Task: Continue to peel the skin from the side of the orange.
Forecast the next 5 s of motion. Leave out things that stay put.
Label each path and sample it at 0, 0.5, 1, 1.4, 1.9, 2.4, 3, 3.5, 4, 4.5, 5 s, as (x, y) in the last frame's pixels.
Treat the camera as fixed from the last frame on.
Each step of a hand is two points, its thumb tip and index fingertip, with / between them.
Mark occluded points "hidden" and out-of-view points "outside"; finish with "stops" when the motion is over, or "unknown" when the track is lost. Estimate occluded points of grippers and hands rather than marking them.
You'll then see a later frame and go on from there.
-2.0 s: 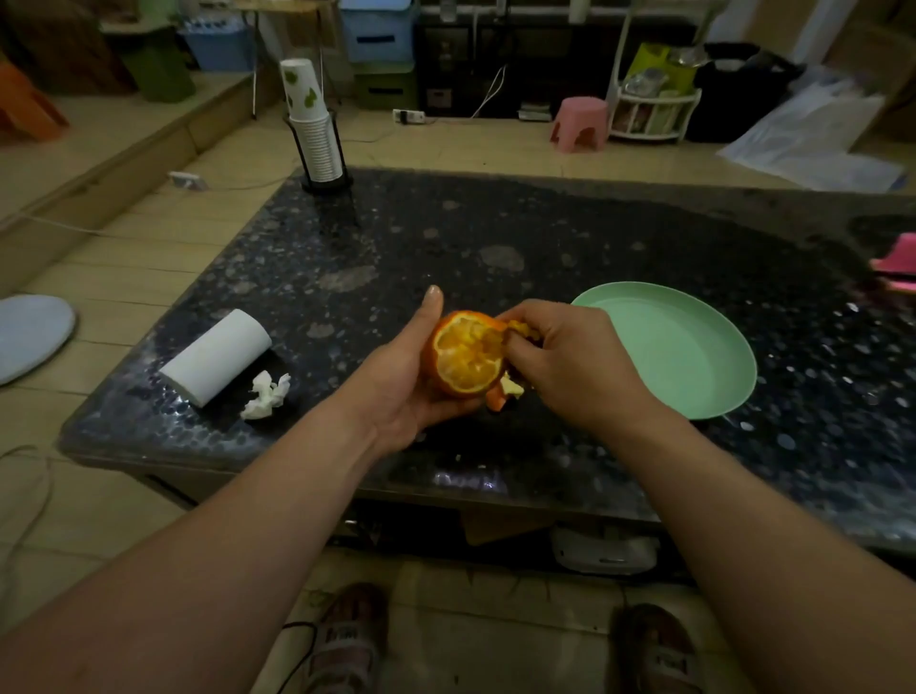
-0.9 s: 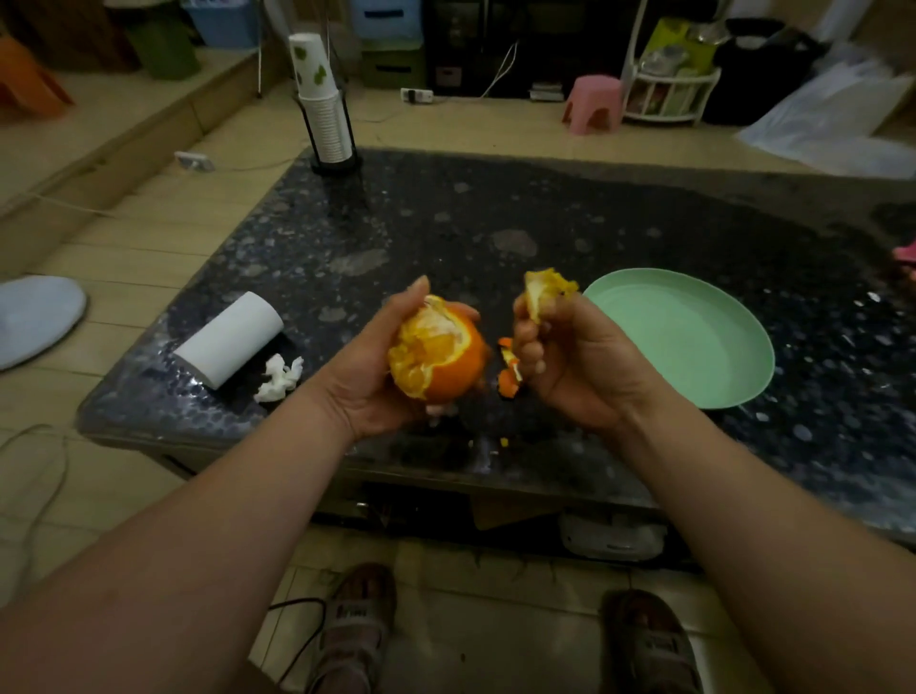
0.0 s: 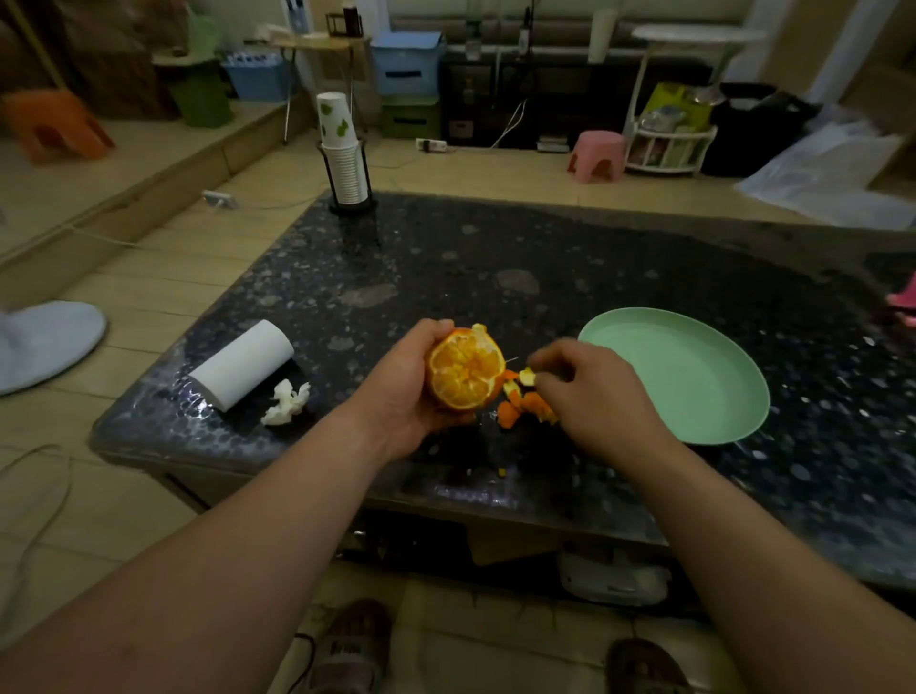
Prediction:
partly peeled orange: (465, 368) (481, 378) (478, 373) (477, 376) (471, 372) (462, 375) (470, 370) (483, 379) (487, 381) (474, 374) (487, 369)
left hand: (449, 328)/(476, 343) (474, 309)/(496, 357) (467, 308)/(498, 364) (477, 314)/(499, 360) (465, 309)/(494, 357) (447, 317)/(486, 361) (457, 323)/(493, 355) (475, 317)/(499, 365) (483, 326)/(499, 365) (467, 323)/(492, 369) (475, 315)/(503, 365)
right hand: (538, 373)/(533, 373) (520, 354)/(506, 347) (524, 358)/(514, 365) (509, 378)/(509, 378) (518, 372)/(511, 376) (518, 362)/(515, 377) (513, 356)/(502, 364) (515, 393)/(506, 380) (514, 392)/(508, 378) (510, 381)/(503, 363) (522, 391)/(512, 377)

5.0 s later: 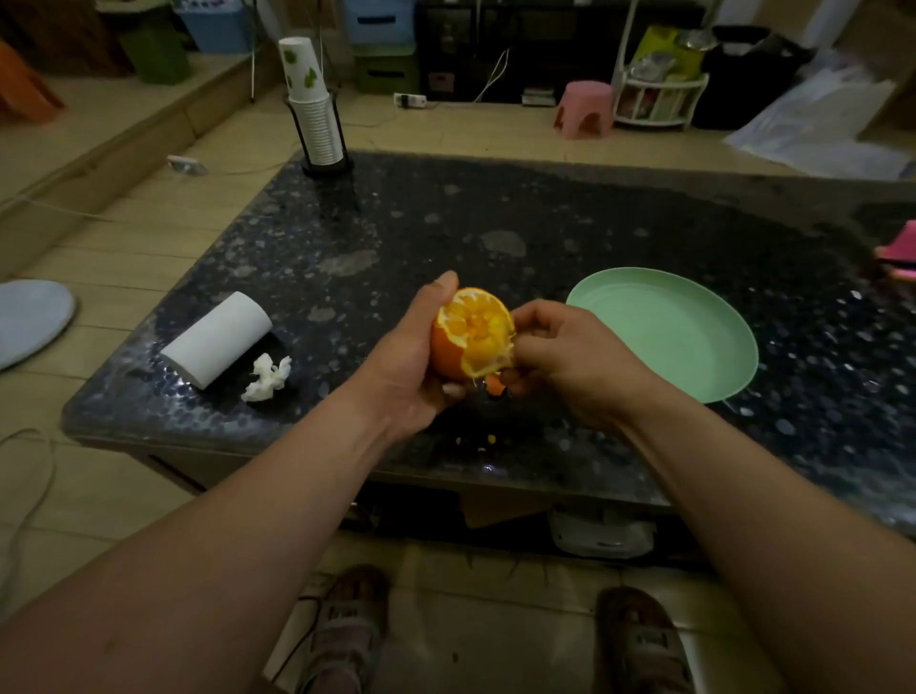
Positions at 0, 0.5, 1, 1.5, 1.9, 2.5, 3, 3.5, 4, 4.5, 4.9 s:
partly peeled orange: (472, 335) (400, 304) (458, 328) (470, 335) (466, 333) (441, 322) (459, 333) (472, 344) (472, 343) (465, 341) (452, 339)
left hand: (458, 278)/(489, 330) (366, 272)/(439, 298) (433, 278)/(491, 321) (455, 283)/(498, 326) (451, 282)/(494, 323) (423, 289)/(493, 320) (433, 271)/(502, 322) (455, 285)/(497, 331) (455, 285)/(499, 326) (451, 287)/(499, 332) (443, 286)/(513, 333)
right hand: (509, 356)/(499, 342) (525, 327)/(509, 315) (498, 313)/(497, 322) (507, 335)/(505, 335) (508, 334)/(507, 336) (514, 346)/(501, 346) (504, 312)/(499, 323) (504, 348)/(502, 333) (515, 338)/(507, 334) (519, 332)/(510, 339) (515, 330)/(526, 330)

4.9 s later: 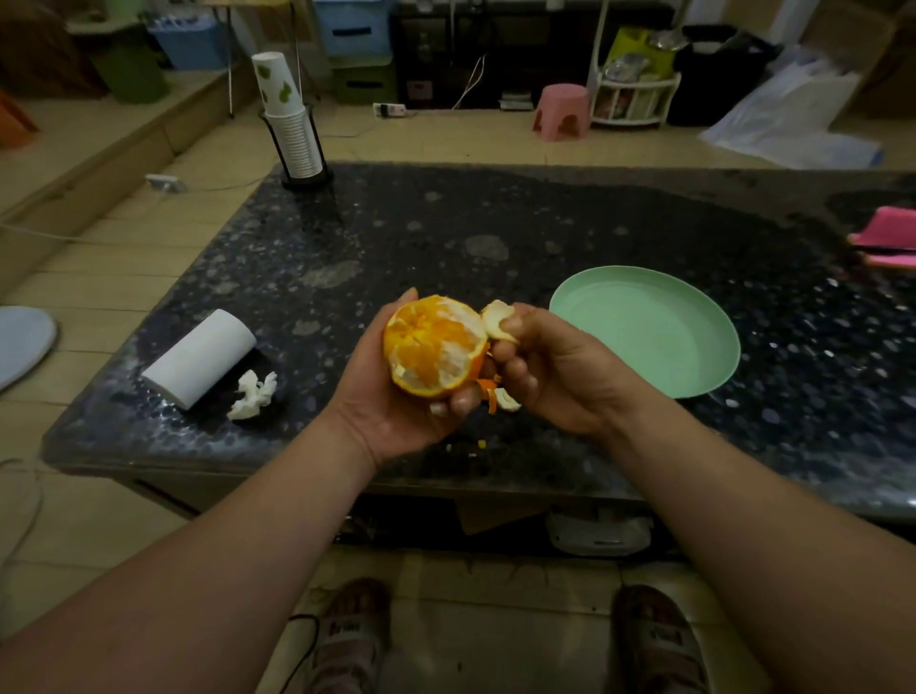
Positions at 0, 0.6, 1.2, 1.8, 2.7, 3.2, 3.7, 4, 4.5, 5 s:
partly peeled orange: (435, 346) (425, 342) (452, 359) (450, 356) (448, 357) (455, 351) (434, 358) (428, 348) (420, 356) (450, 371)
left hand: (424, 294)/(496, 337) (393, 283)/(471, 332) (438, 308)/(471, 346) (435, 304)/(471, 339) (441, 291)/(491, 341) (439, 283)/(491, 339) (437, 306)/(465, 326) (416, 295)/(472, 321) (407, 295)/(463, 338) (448, 315)/(482, 358)
right hand: (498, 334)/(508, 334) (498, 320)/(485, 318) (489, 358)/(488, 350) (493, 348)/(489, 351) (494, 343)/(490, 349) (499, 333)/(495, 339) (495, 336)/(484, 340) (483, 324)/(470, 315) (501, 354)/(482, 352) (492, 340)/(478, 343)

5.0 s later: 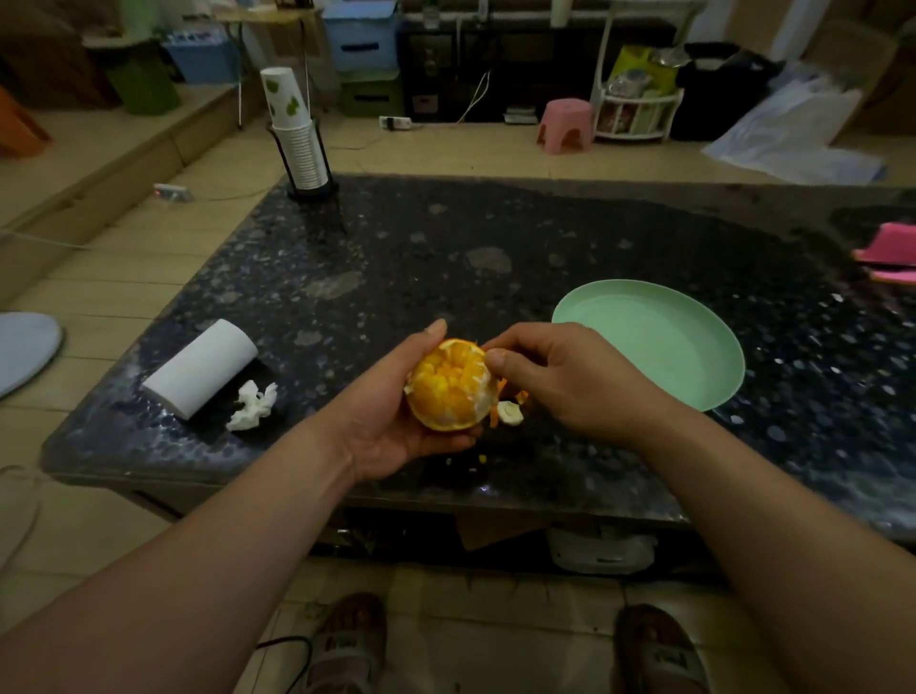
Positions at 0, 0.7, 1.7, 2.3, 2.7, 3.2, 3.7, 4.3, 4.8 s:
partly peeled orange: (451, 385) (449, 413) (439, 389) (433, 370) (440, 371) (453, 389) (437, 370) (450, 377) (435, 364)
left hand: (450, 328)/(484, 371) (461, 365)/(482, 383) (440, 343)/(474, 351) (423, 319)/(462, 342) (436, 322)/(466, 342) (455, 347)/(473, 352) (438, 326)/(461, 333) (456, 336)/(471, 338) (434, 318)/(459, 335)
right hand: (494, 354)/(480, 357) (487, 383)/(476, 383) (500, 356)/(489, 369) (501, 361)/(489, 346) (487, 348)/(480, 366) (491, 386)/(480, 375) (492, 363)/(475, 354) (488, 383)/(479, 361) (487, 364)/(472, 351)

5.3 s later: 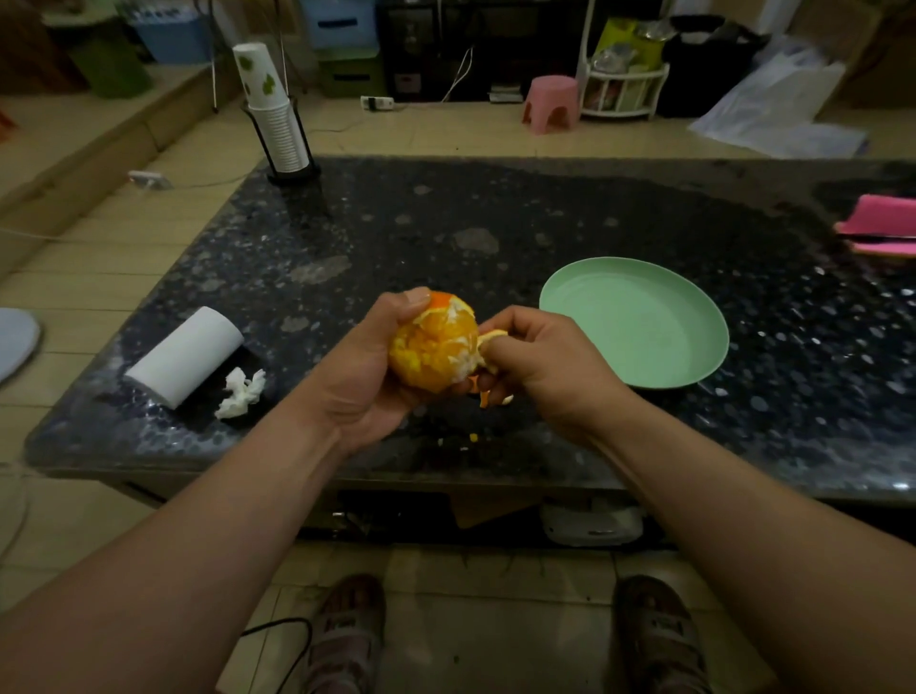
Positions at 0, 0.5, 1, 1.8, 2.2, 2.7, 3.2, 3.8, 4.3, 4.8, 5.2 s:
partly peeled orange: (434, 342) (389, 317) (410, 331) (466, 323) (458, 324) (461, 353) (459, 350) (463, 367) (456, 377) (437, 348) (418, 334)
left hand: (429, 295)/(451, 307) (364, 272)/(413, 289) (383, 284)/(439, 321) (444, 287)/(482, 303) (443, 278)/(477, 301) (457, 288)/(476, 317) (456, 295)/(469, 322) (470, 304)/(470, 320) (469, 322)/(471, 336) (443, 287)/(477, 320) (404, 285)/(445, 305)
right hand: (486, 355)/(476, 351) (507, 321)/(494, 315) (495, 336)/(486, 328) (524, 319)/(507, 329) (510, 314)/(501, 318) (503, 349)/(498, 346) (507, 347)/(504, 344) (496, 365)/(493, 384) (486, 380)/(483, 410) (499, 369)/(492, 391) (498, 360)/(485, 372)

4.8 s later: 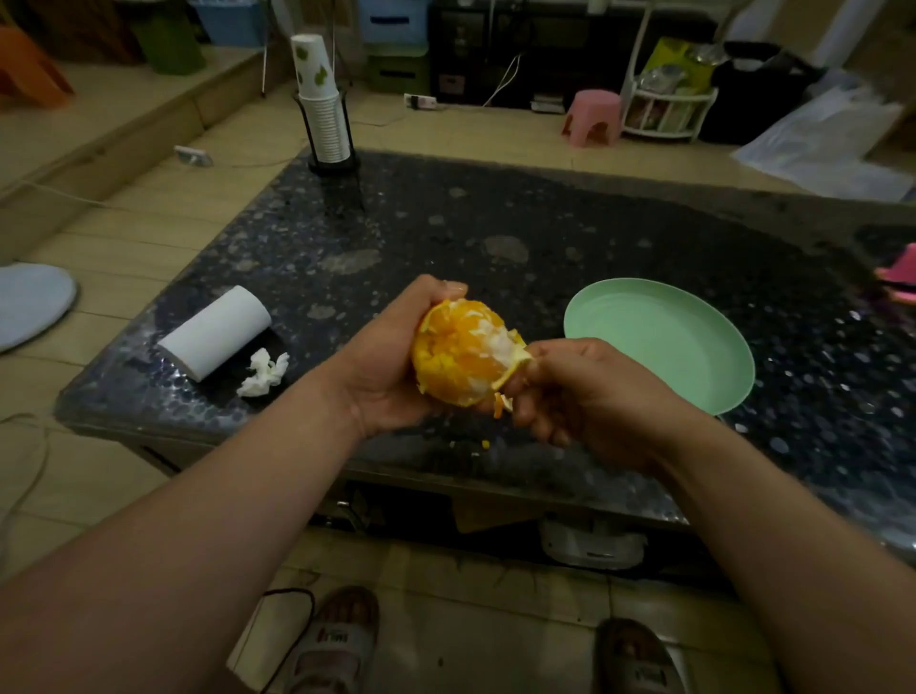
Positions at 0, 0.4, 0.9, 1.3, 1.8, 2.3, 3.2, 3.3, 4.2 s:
partly peeled orange: (462, 352) (444, 336) (449, 337) (466, 350) (481, 350) (488, 362) (471, 350) (461, 334) (465, 352)
left hand: (476, 293)/(504, 328) (435, 286)/(474, 309) (441, 291)/(468, 309) (462, 300)/(471, 319) (465, 291)/(508, 327) (480, 296)/(515, 325) (464, 284)/(507, 313) (450, 277)/(501, 300) (461, 299)/(490, 330)
right hand: (521, 379)/(513, 401) (519, 370)/(504, 380) (486, 342)/(486, 370) (494, 375)/(483, 393) (521, 363)/(519, 387) (524, 363)/(528, 368) (534, 352)/(529, 381) (529, 341)/(521, 356) (515, 341)/(506, 353)

